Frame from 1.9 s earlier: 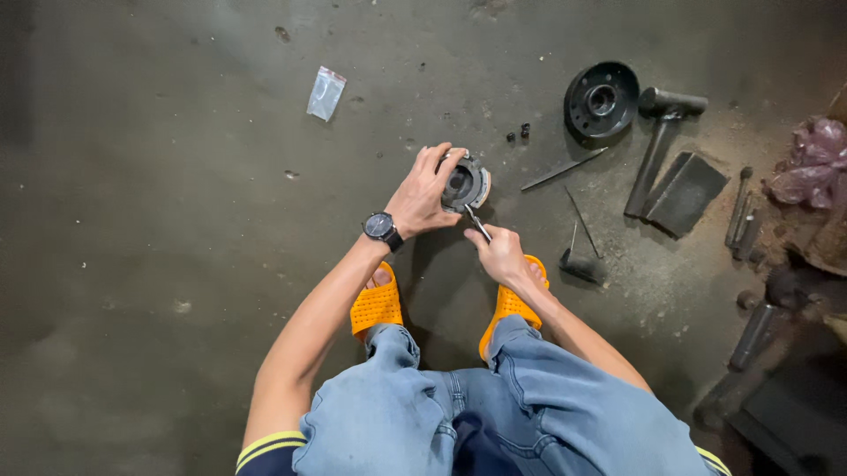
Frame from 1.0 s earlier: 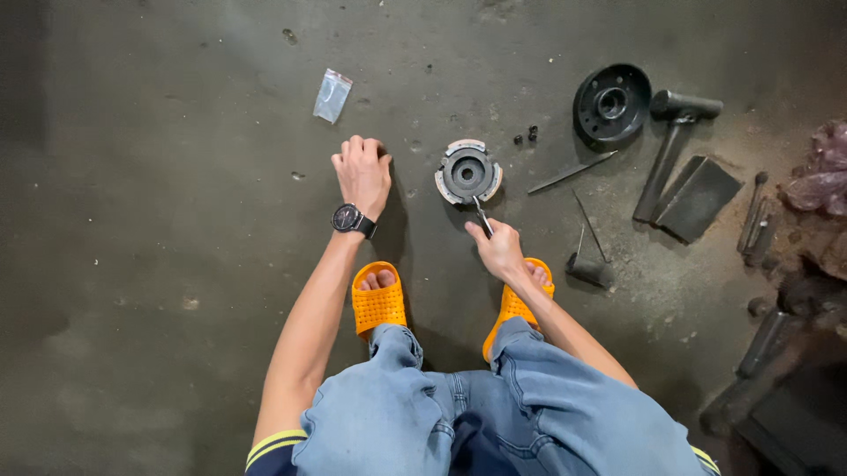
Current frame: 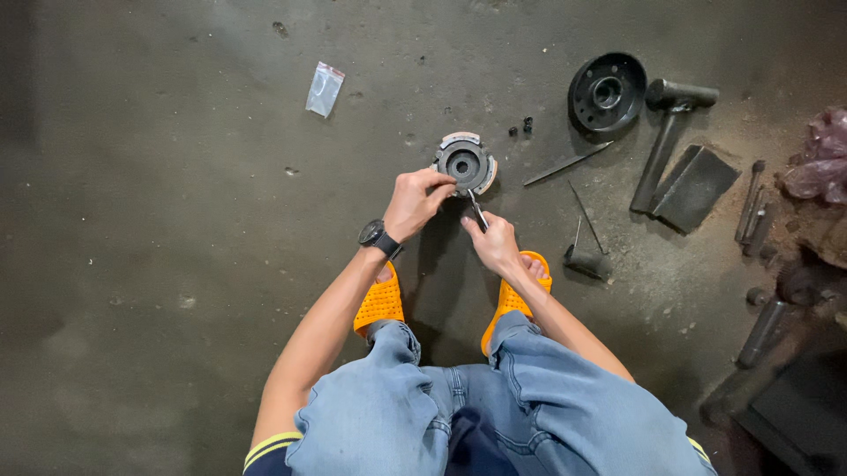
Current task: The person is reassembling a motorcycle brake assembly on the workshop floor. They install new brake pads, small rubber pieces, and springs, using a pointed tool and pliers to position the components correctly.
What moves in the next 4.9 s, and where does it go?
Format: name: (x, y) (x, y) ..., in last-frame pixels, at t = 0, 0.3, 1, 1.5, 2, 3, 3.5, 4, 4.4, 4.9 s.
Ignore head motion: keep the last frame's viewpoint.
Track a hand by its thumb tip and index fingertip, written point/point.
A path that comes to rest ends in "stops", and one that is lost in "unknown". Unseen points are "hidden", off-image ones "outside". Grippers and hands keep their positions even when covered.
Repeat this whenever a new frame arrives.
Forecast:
left hand: (454, 190)/(458, 188) (463, 187)/(465, 186) (468, 191)/(459, 189) (465, 199)/(468, 193) (455, 205)/(461, 199) (447, 201)/(456, 194) (448, 199)/(457, 191) (447, 194)/(456, 189) (446, 192)/(455, 188) (436, 196)/(437, 181)
right hand: (468, 223)/(478, 240) (468, 225)/(480, 239) (465, 228)/(478, 239) (465, 225)/(479, 238) (485, 237)/(491, 241) (478, 204)/(484, 230) (481, 199)/(497, 206) (476, 202)/(488, 221) (483, 198)/(496, 205) (486, 207)/(498, 217)

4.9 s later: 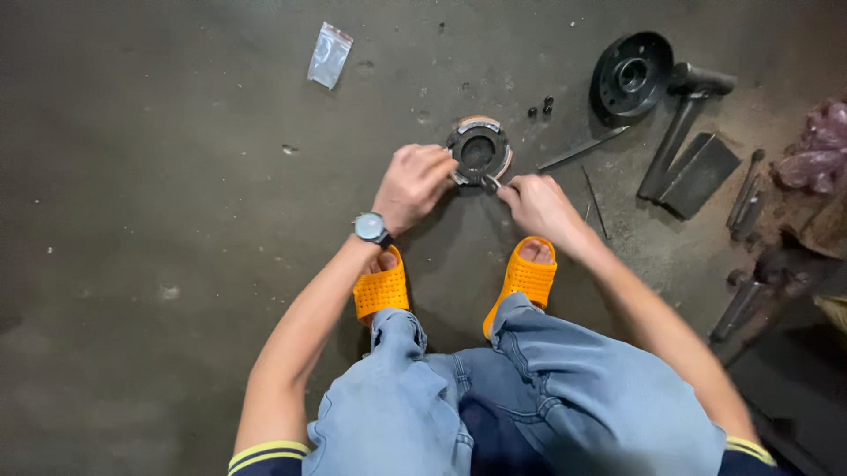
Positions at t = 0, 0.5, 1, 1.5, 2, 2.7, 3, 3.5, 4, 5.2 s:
metal pliers: (502, 190) (481, 187) (535, 200) (485, 155) (471, 157) (469, 159) (520, 153) (523, 213) (497, 210) (492, 186)
small dark metal spring: hidden hidden hidden (438, 131) (448, 134) (456, 144) hidden hidden hidden hidden
left hand: (454, 184)/(456, 168) (444, 104)/(443, 96) (467, 86)/(466, 88) (443, 146)/(438, 126) (449, 152)/(453, 134) (457, 157)/(461, 156) (411, 119)/(413, 118) (479, 197)/(510, 133) (465, 182)/(494, 116) (398, 121)/(393, 115)
right hand: (503, 196)/(513, 205) (485, 207)/(490, 213) (526, 212)/(520, 214) (484, 169)/(481, 193) (469, 177)/(482, 193) (472, 173)/(478, 198) (523, 162)/(509, 185) (520, 232)/(503, 235) (497, 224)/(492, 232) (482, 198)/(494, 217)

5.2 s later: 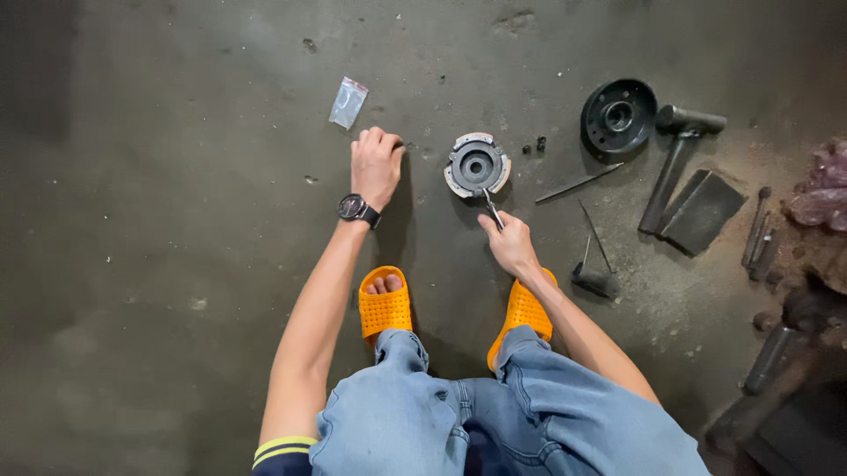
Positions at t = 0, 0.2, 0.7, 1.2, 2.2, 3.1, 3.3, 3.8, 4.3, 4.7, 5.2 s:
left hand: (406, 153)/(402, 148) (416, 151)/(409, 145) (451, 188)/(455, 175) (469, 192)/(476, 187) (478, 206)/(477, 196) (467, 203)/(468, 196) (464, 200)/(469, 195) stops
right hand: (484, 224)/(496, 242) (482, 224)/(496, 243) (480, 223)/(493, 243) (479, 223)/(493, 242) (474, 226)/(487, 240) (496, 211)/(496, 234) (494, 208)/(495, 233) (496, 193)/(503, 205) (492, 191)/(504, 202) (497, 201)/(509, 211) (495, 202)/(503, 210)

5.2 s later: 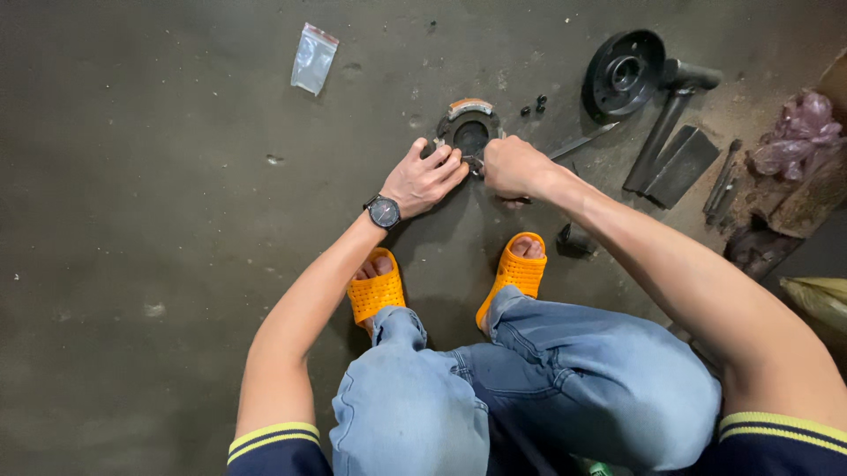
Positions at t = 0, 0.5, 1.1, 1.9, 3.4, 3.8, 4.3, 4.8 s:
round brake shoe assembly: (470, 134) (472, 134) (472, 147) (468, 141) (624, 63) stops
metal pliers: (486, 175) (483, 172) (489, 178) (476, 238) (575, 186) (635, 143) stops
long pointed metal tool: (578, 143) (578, 143) (578, 143) (578, 143) (578, 143) (578, 143) (573, 144) (623, 150)
small dark metal spring: hidden hidden hidden hidden (516, 228) (450, 247) (461, 251) (442, 248)
left hand: (458, 177)/(465, 169) (458, 176)/(466, 171) (445, 182)/(450, 174) (413, 258)/(416, 246) (510, 239)/(513, 224) (444, 256)/(445, 250) (452, 263)/(455, 254) (434, 256)/(436, 251)
right hand: (490, 179)/(497, 187) (484, 178)/(495, 181) (499, 195)/(493, 193) (440, 177)/(464, 112) (588, 199)/(584, 198) (577, 207)/(582, 204) (551, 161)/(556, 161) (562, 264)/(582, 240)

